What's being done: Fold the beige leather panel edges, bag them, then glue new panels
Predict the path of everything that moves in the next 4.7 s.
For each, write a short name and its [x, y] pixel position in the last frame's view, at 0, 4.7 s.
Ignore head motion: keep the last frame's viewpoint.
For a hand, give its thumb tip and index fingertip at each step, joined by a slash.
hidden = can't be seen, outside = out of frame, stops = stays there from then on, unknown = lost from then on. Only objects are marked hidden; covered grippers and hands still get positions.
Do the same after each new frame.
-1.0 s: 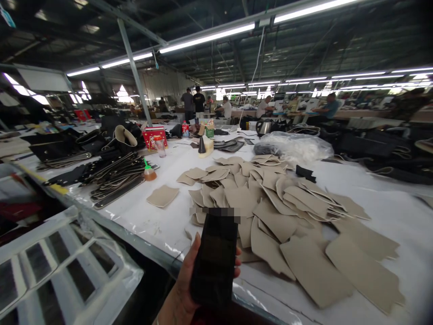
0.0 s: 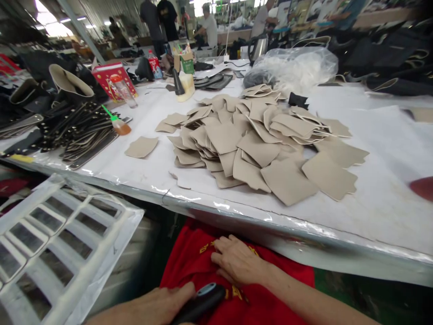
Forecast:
left hand: outside/[199, 308] [324, 173]/[316, 158]

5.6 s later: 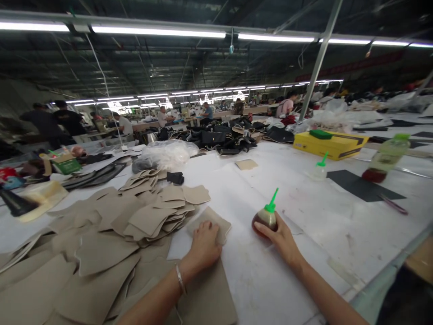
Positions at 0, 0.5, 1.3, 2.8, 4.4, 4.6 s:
brown glue bottle with green nozzle: [265, 222] [267, 229] [279, 249] [264, 242] hidden [268, 247]
beige leather panel: [210, 227] [218, 255] [207, 242] stops
left hand: [218, 248]/[219, 232] [225, 285]/[224, 247] [220, 257]/[218, 243] [218, 249]/[231, 241] [221, 252]/[232, 240] [221, 252]/[232, 240]
right hand: [257, 224]/[262, 219] [263, 227]/[273, 221] [283, 247]/[281, 237] [257, 247]/[267, 225] unknown

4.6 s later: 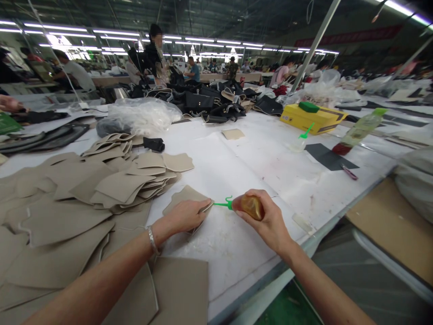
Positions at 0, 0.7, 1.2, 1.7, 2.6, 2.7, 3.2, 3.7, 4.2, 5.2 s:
brown glue bottle with green nozzle: [248, 207] [248, 207] [243, 216] [243, 217] [241, 223] [244, 218] [247, 210] [247, 217] [241, 228] [275, 197]
left hand: [202, 213]/[213, 203] [202, 213]/[213, 203] [202, 214]/[212, 203] [201, 214]/[211, 202] [201, 215]/[210, 201] [202, 215]/[211, 202] [201, 214]/[212, 202] [201, 214]/[212, 203] [201, 214]/[211, 202] [191, 200]/[193, 195]
right hand: [240, 210]/[246, 196] [240, 211]/[245, 198] [237, 219]/[242, 203] [234, 226]/[240, 209] [234, 229]/[238, 212] [236, 224]/[240, 209] [240, 217]/[244, 203] [240, 220]/[244, 206] [236, 230]/[241, 214] [284, 189]/[269, 186]

